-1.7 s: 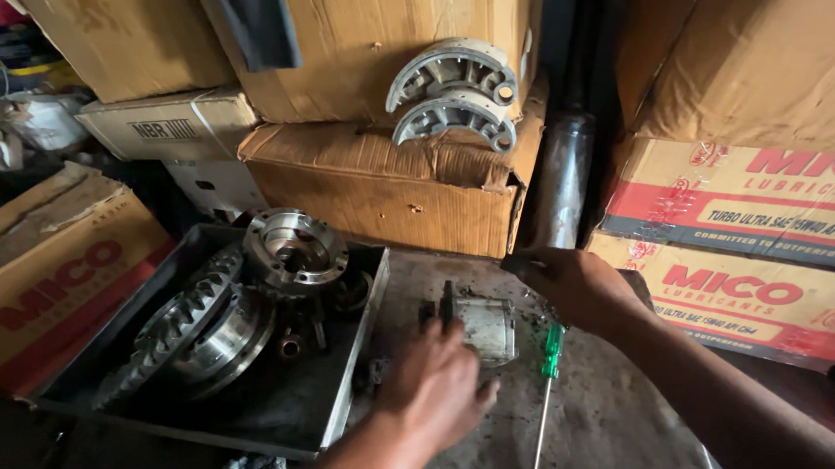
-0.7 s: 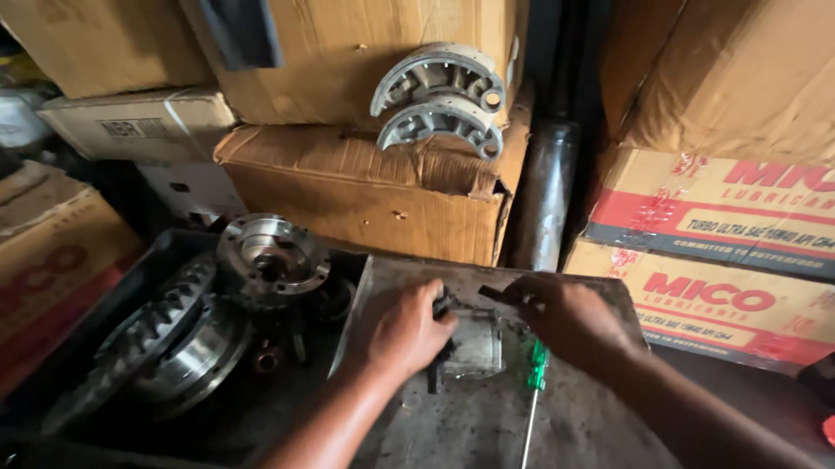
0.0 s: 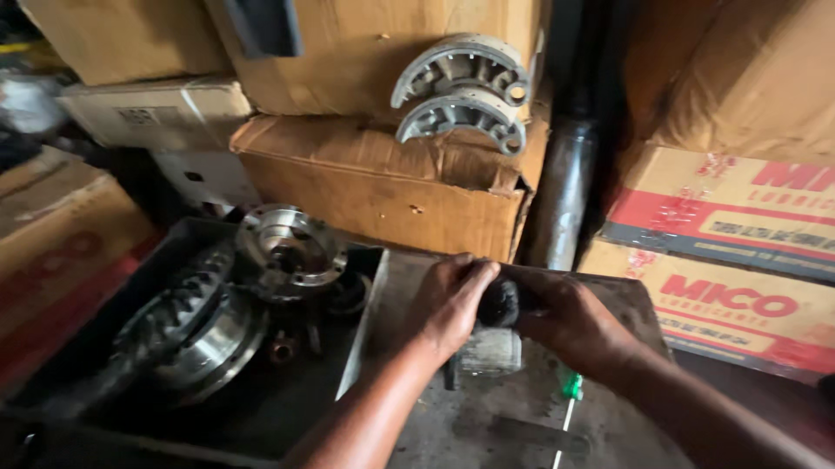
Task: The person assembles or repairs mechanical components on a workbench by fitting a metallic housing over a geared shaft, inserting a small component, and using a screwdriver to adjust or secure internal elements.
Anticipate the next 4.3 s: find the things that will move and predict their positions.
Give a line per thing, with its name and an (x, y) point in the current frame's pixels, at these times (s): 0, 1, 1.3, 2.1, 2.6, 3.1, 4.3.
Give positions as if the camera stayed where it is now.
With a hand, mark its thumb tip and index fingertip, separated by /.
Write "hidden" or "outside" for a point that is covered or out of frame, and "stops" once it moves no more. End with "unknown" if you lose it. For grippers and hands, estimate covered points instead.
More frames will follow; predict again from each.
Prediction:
metal gear pump with flange and gear: (485, 349) (462, 344) (472, 333) (480, 334) (477, 335) (475, 331) (486, 345)
dark greasy rag: (497, 301) (457, 305) (457, 366) (500, 311) (556, 299) (503, 363) (478, 319)
left hand: (493, 265)/(493, 262) (446, 401)/(433, 290) (445, 387)/(437, 277) (469, 391)/(443, 272) stops
right hand: (516, 312)/(501, 270) (479, 319)/(476, 305) (494, 412)/(491, 403) (521, 314)/(513, 309) (556, 301)/(563, 308) (508, 372)/(505, 360) (516, 327)/(510, 322)

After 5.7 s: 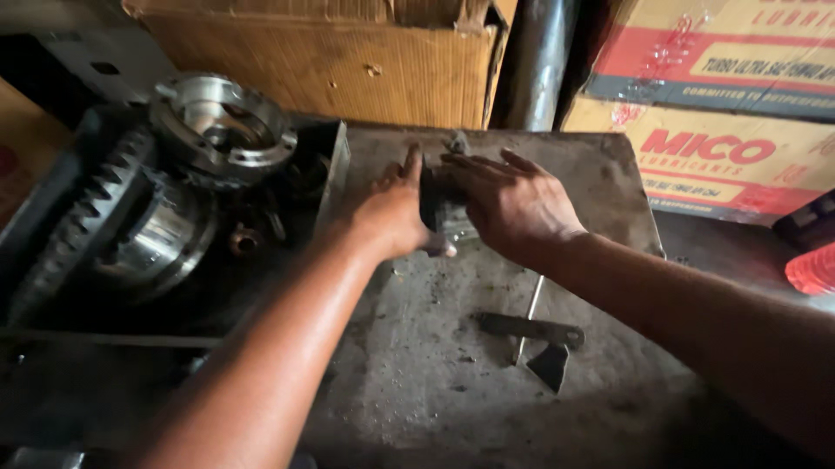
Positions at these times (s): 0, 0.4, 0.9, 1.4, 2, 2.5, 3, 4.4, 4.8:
metal gear pump with flange and gear: (446, 216) (456, 199) (459, 208) (455, 199) (456, 198) (456, 198) (456, 198) (439, 188) (442, 193)
dark greasy rag: (447, 180) (470, 174) (474, 168) (516, 164) (448, 110) (477, 114) (349, 89) hidden hidden
flat metal scraper blade: (530, 330) (530, 330) (530, 330) (530, 330) (530, 330) (530, 330) (530, 330) (442, 152) (443, 173)
left hand: (449, 257)/(412, 140) (450, 253)/(410, 137) (453, 261)/(411, 138) (456, 238)/(406, 140) (455, 141)/(448, 148) (468, 131)/(475, 127) (373, 95)/(358, 100) (458, 219)/(401, 204) (472, 233)/(393, 190)
right hand: (466, 197)/(450, 172) (514, 207)/(484, 194) (461, 177)/(471, 171) (520, 159)/(528, 157) (446, 193)/(432, 78) (491, 111)/(487, 79) (507, 308)/(513, 288) (476, 184)/(463, 172) (463, 199)/(464, 194)

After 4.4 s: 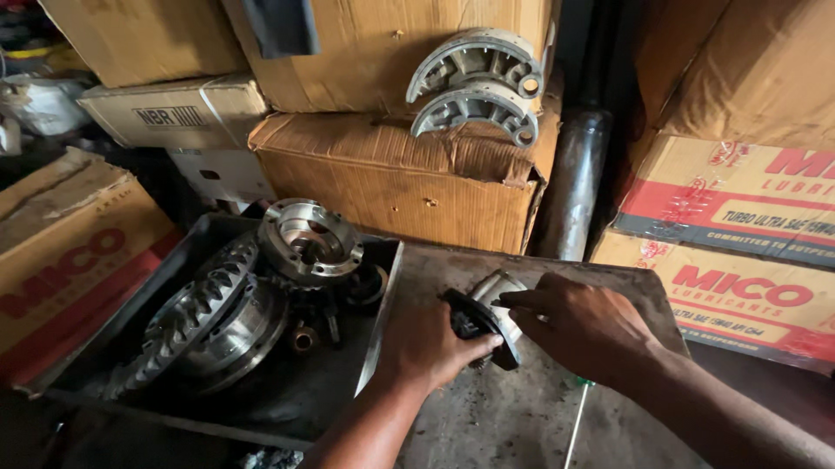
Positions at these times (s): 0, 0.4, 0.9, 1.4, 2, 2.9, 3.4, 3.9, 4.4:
metal gear pump with flange and gear: (487, 317) (487, 319) (480, 329) (478, 328) (501, 322) (512, 324) (509, 320) (514, 324) (514, 330)
flat metal scraper blade: (504, 304) (502, 317) hidden hidden (514, 316) (515, 344) (532, 341) (534, 360) (533, 316)
left hand: (501, 344)/(449, 325) (512, 358)/(441, 309) (512, 357)/(459, 315) (513, 358)/(466, 309) (513, 365)/(451, 291) (500, 372)/(465, 284) (509, 364)/(463, 275) (481, 359)/(481, 278) (475, 353)/(484, 278)
right hand: (519, 316)/(507, 304) (507, 328)/(508, 323) (468, 302)/(476, 305) (476, 306)/(468, 298) (522, 328)/(525, 331) (551, 378)/(520, 351) (538, 351)/(554, 358) (555, 373)/(551, 352) (559, 308)/(564, 303)

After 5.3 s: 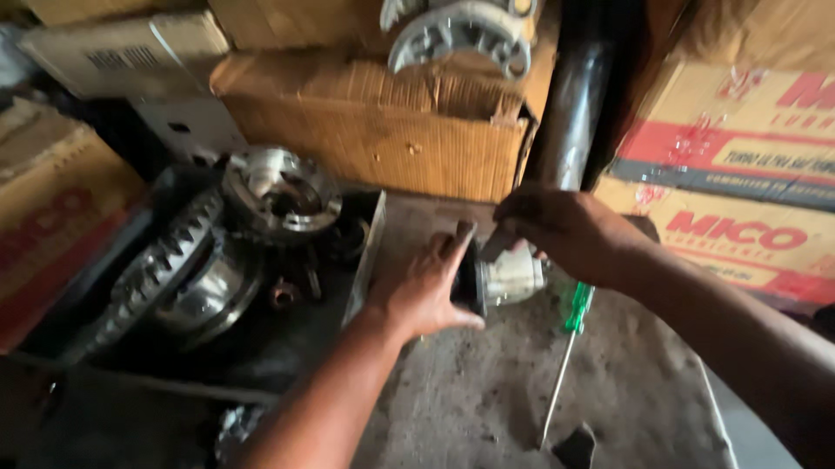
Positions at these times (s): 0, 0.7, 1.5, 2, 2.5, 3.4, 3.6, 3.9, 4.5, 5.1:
metal gear pump with flange and gear: (500, 276) (494, 278) (495, 281) (496, 269) (502, 273) (487, 283) (487, 271) (498, 269) (500, 276) (504, 257)
flat metal scraper blade: (500, 241) (496, 258) (491, 260) (496, 262) (495, 248) (499, 257) (500, 259) (502, 262) (494, 254) (485, 276)
left hand: (478, 328)/(467, 219) (469, 330)/(465, 226) (473, 320)/(472, 220) (453, 301)/(478, 223) (459, 298)/(478, 226) (462, 299)/(477, 223) (456, 304)/(471, 230) (454, 304)/(474, 226) (460, 301)/(478, 224) (459, 299)/(478, 224)
right hand: (512, 220)/(502, 216) (500, 259)/(482, 237) (509, 264)/(487, 251) (512, 271)/(495, 258) (515, 258)/(497, 257) (511, 275)/(486, 274) (526, 244)/(510, 253) (503, 284)/(495, 273) (513, 251)/(502, 238) (514, 286)/(504, 274)

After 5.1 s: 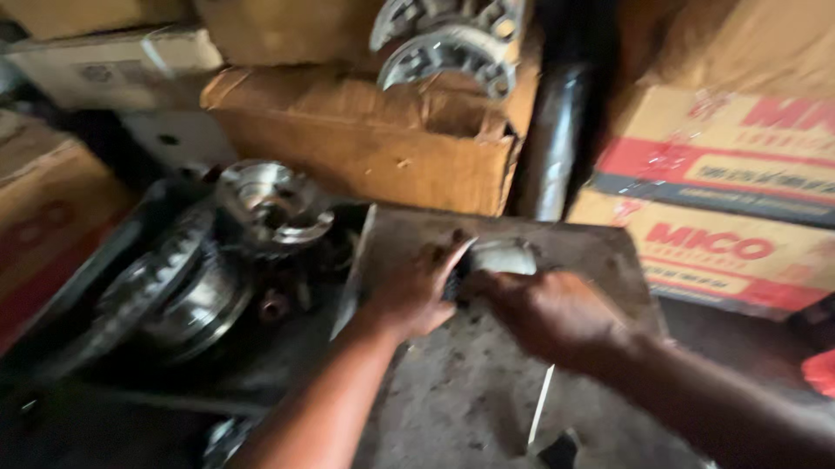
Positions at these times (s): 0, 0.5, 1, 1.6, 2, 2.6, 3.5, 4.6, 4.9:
metal gear pump with flange and gear: (491, 268) (474, 273) (488, 275) (487, 286) stops
flat metal scraper blade: (472, 287) (465, 299) (477, 283) (477, 267) (494, 250) (490, 263) (494, 252) (484, 220) (472, 227)
left hand: (448, 310)/(465, 237) (446, 312)/(461, 236) (456, 303)/(471, 230) (452, 311)/(465, 236) (478, 320)/(455, 229) (457, 313)/(455, 231) (462, 316)/(456, 231) (485, 318)/(448, 247) (483, 320)/(455, 254)
right hand: (500, 296)/(491, 285) (479, 299)/(467, 288) (504, 277)/(470, 272) (498, 262)/(485, 259) (519, 247)/(504, 228) (512, 258)/(500, 246) (514, 246)/(499, 227) (492, 212)/(484, 208) (474, 221)/(466, 214)

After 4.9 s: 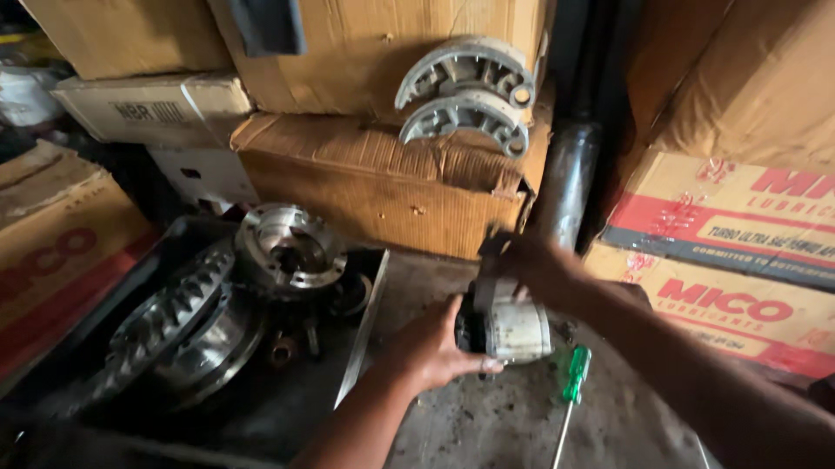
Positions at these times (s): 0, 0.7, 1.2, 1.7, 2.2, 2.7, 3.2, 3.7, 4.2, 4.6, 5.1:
flat metal scraper blade: (489, 271) (508, 269) (498, 285) (500, 277) (511, 316) (506, 300) (511, 299) (539, 267) (517, 271) (517, 277) (521, 271)
right hand: (492, 265)/(483, 257) (514, 270)/(502, 264) (504, 294)/(495, 285) (508, 289)/(489, 285) (514, 327)/(492, 301) (511, 315)/(501, 308) (510, 310)/(499, 299) (535, 280)/(522, 267) (520, 298)/(514, 285) (523, 302)/(515, 286) (524, 297)/(529, 287)

